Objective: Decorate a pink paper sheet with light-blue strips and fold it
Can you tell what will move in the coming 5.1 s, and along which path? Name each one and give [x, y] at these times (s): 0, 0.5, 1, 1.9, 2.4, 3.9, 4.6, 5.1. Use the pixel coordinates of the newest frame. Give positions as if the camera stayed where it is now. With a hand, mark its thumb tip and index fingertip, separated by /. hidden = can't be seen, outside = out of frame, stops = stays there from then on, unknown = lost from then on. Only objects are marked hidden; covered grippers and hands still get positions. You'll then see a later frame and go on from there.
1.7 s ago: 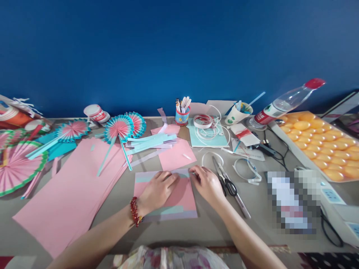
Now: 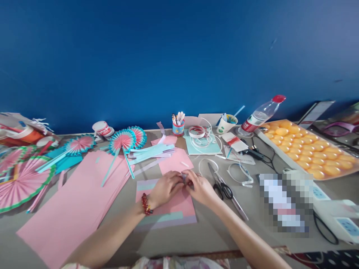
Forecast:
short light-blue paper strip: [184, 178] [186, 177] [185, 179] [184, 180] [183, 179] [197, 182] [193, 195] [190, 209]
left hand: [183, 183]/[185, 184] [180, 182]/[182, 186] [178, 182]/[181, 184] [178, 183]/[180, 185] [177, 183]/[179, 185] [180, 189]/[188, 181] [188, 194]/[192, 196] [192, 212]/[190, 210]
right hand: [190, 185]/[182, 175] [194, 183]/[187, 176] [192, 192]/[186, 181] [189, 193]/[186, 182] [190, 193]/[187, 181] [202, 180]/[203, 186] [201, 198]/[196, 198] [194, 210]/[192, 210]

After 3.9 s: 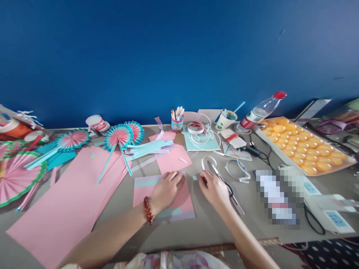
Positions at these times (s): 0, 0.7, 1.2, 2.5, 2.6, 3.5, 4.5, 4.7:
pink paper sheet with striped borders: [166, 200] [161, 200] [161, 200] [163, 201] [163, 199] [162, 208] stops
short light-blue paper strip: [195, 178] [191, 192] [188, 205] [188, 178] [187, 169] hidden hidden hidden
long light-blue paper strip: hidden hidden hidden hidden hidden [140, 154] [162, 180] [164, 186]
left hand: [178, 185]/[186, 177] [187, 191]/[191, 192] [190, 209]/[188, 206] [179, 196]/[181, 190] [178, 203]/[180, 191] [132, 159]/[135, 158] [151, 178]/[151, 181] [156, 185]/[158, 187]
right hand: [201, 176]/[201, 182] [200, 195]/[194, 194] [192, 206]/[190, 206] [195, 180]/[194, 183] [193, 169]/[194, 172] [173, 166]/[169, 168] [165, 192]/[159, 167] [170, 184]/[170, 187]

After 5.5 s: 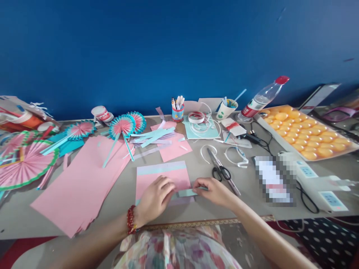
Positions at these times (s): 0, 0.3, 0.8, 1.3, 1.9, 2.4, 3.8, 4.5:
long light-blue paper strip: [187, 193] [189, 195] [189, 195] [189, 195] [189, 195] [190, 195] [191, 194] [194, 192]
left hand: [173, 190]/[178, 191] [174, 200]/[179, 200] [174, 200]/[178, 198] [176, 201]/[179, 198] [173, 203]/[183, 197] [173, 203]/[183, 197] [175, 205]/[183, 198] [188, 218]/[192, 194]

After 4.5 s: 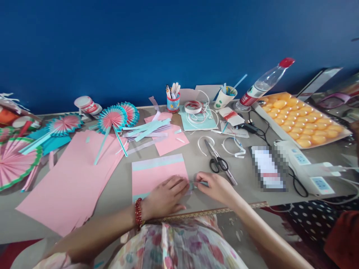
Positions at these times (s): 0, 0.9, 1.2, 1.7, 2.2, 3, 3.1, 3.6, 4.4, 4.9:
long light-blue paper strip: [192, 185] [184, 185] [184, 188] [182, 189] [181, 189] [181, 190] [181, 190] [181, 190] [181, 191] [182, 187]
left hand: [186, 210]/[190, 186] [174, 187]/[183, 184] [173, 191]/[180, 188] [172, 192]/[178, 187] [171, 191]/[177, 186] [170, 192]/[177, 188] [171, 192]/[177, 188] [169, 193]/[176, 189] [169, 193]/[176, 190] [174, 191]/[179, 188]
right hand: [197, 183]/[198, 185] [191, 185]/[191, 186] [192, 190]/[187, 184] [196, 195]/[188, 185] [194, 200]/[186, 187] [194, 201]/[186, 188] [194, 201]/[186, 189] [194, 200]/[187, 189] [191, 204]/[187, 186] [186, 196]/[187, 173]

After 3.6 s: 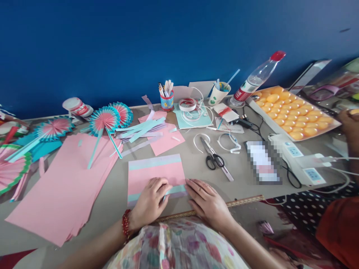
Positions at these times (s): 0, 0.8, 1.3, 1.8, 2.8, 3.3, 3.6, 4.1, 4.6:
pink paper sheet with striped borders: [156, 176] [156, 177] [153, 177] [154, 180] [155, 180] [156, 180] [155, 181] [160, 186] [165, 175]
long light-blue paper strip: [178, 189] [178, 190] [179, 186] [205, 177] [208, 187] [208, 158] [184, 112] hidden hidden
left hand: [166, 193]/[173, 189] [166, 193]/[173, 190] [171, 191]/[175, 187] [180, 197]/[188, 187] [181, 194]/[188, 185] [185, 202]/[192, 192] [179, 207]/[187, 192] [142, 184]/[144, 168] [136, 175]/[137, 161]
right hand: [192, 199]/[184, 188] [189, 202]/[184, 184] [183, 195]/[184, 172] [195, 177]/[195, 177] [207, 181]/[210, 189] [199, 156]/[201, 159] [177, 107]/[179, 116] [173, 170]/[164, 159] [183, 165]/[177, 154]

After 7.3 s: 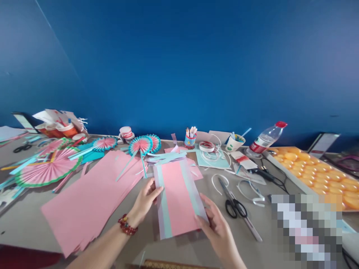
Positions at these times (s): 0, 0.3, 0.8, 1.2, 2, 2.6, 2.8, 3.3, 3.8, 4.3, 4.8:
pink paper sheet with striped borders: [178, 197] [181, 204] [180, 200] [180, 200] [180, 200] [180, 201] [180, 200] [179, 200] stops
left hand: [163, 187]/[162, 181] [163, 195]/[161, 178] [168, 226]/[174, 226] [172, 225]/[180, 224] [172, 224]/[175, 228] [169, 223]/[171, 230] [167, 223]/[168, 231] [164, 229]/[165, 236] [159, 225]/[161, 230] stops
right hand: [198, 214]/[197, 199] [198, 227]/[193, 215] [198, 226]/[192, 213] [200, 227]/[194, 215] [200, 225]/[198, 214] [199, 232]/[195, 230] [202, 233]/[198, 237] [202, 235]/[198, 238] [202, 229]/[202, 236] [201, 227]/[201, 233] [201, 227]/[202, 233]

